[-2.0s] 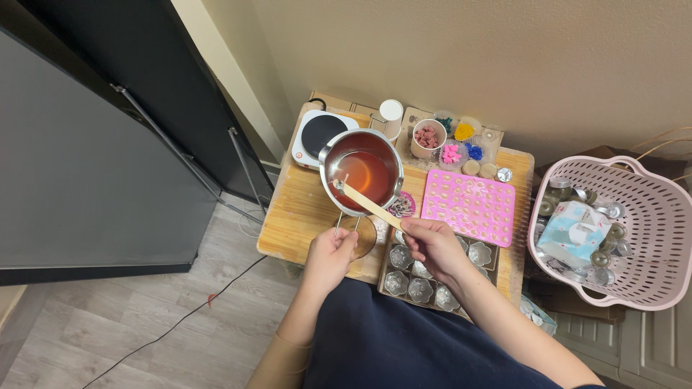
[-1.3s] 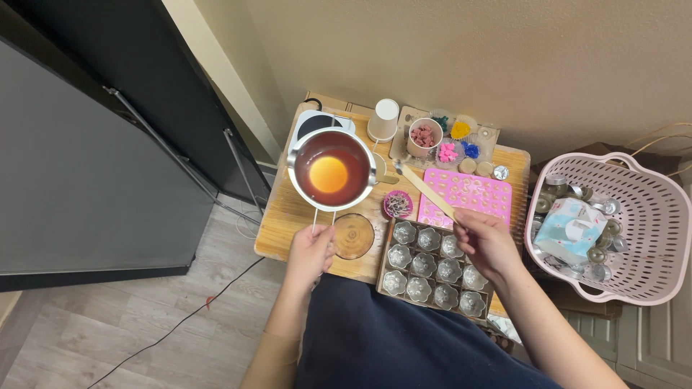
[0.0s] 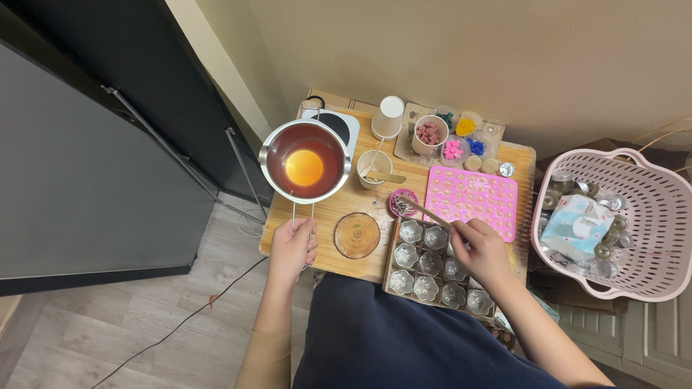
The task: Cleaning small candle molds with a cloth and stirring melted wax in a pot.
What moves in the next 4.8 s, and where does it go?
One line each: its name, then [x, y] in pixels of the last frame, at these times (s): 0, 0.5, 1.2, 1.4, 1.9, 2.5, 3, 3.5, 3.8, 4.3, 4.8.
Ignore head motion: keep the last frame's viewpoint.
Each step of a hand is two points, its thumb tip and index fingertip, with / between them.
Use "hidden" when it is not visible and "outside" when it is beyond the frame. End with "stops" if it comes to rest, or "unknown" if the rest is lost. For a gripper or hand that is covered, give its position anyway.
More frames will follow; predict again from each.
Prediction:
steel melting pot with wire handle: [305, 161] [305, 158] [313, 132] [311, 131] [315, 131] stops
flat wooden stirring stick: [428, 214] [427, 218] [369, 184] [346, 155] [327, 151] [332, 148] [344, 144] [345, 150] [342, 150] [345, 151] [347, 145]
left hand: [312, 220]/[311, 233] [311, 215]/[310, 228] [311, 187]/[306, 198] [308, 185]/[303, 195] [309, 186]/[305, 195] [277, 164]/[300, 187] [359, 229]/[363, 229] [382, 210]/[380, 207] [384, 210]/[381, 212] [403, 217]/[400, 216] [371, 237]/[375, 228]
right hand: [453, 231]/[454, 225] [451, 233]/[452, 228] [398, 207]/[400, 198] [368, 175]/[369, 166] [342, 164]/[337, 154] [343, 159]/[341, 150] [363, 155]/[364, 147] [364, 158]/[364, 152] [364, 157]/[365, 151] [366, 156]/[367, 151] [363, 151]/[365, 146]

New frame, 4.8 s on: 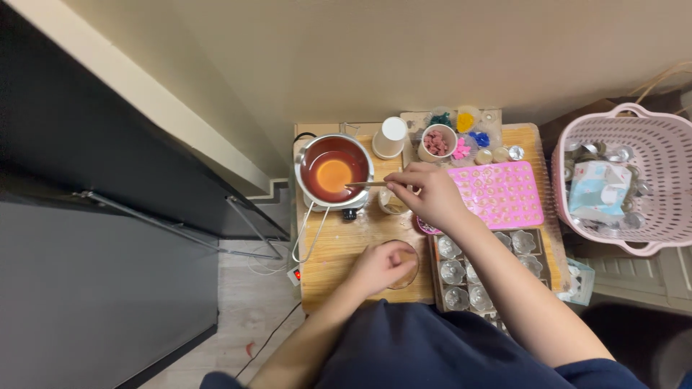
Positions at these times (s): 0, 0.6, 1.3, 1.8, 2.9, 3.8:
flat wooden stirring stick: [371, 185] [357, 174] [361, 176] [360, 177] [353, 180] [367, 189]
left hand: [412, 264]/[411, 252] [311, 226]/[300, 216] [322, 230]/[326, 240] [329, 232]/[328, 239] [334, 230]/[331, 237] [329, 226]/[326, 237]
right hand: [390, 188]/[390, 180] [368, 182]/[367, 175] [381, 182]/[382, 181] [376, 186]/[379, 184] [373, 190]/[378, 188] [390, 208]/[391, 203]

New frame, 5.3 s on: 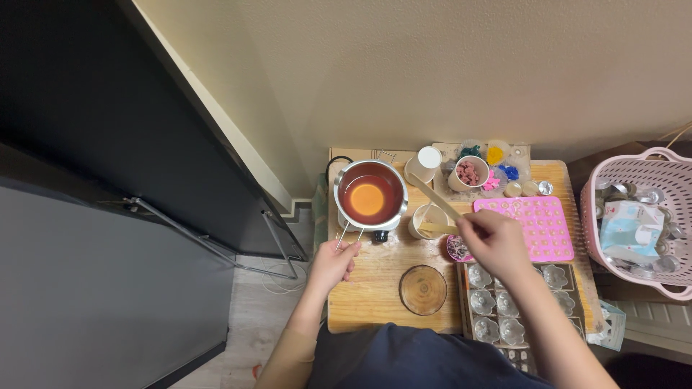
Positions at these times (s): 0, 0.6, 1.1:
flat wooden stirring stick: [435, 198] [437, 227] [440, 226]
left hand: [358, 243]/[354, 256] [359, 243]/[356, 251] [359, 240]/[355, 241]
right hand: [461, 224]/[464, 224] [455, 229]/[460, 233] [447, 234]/[454, 233]

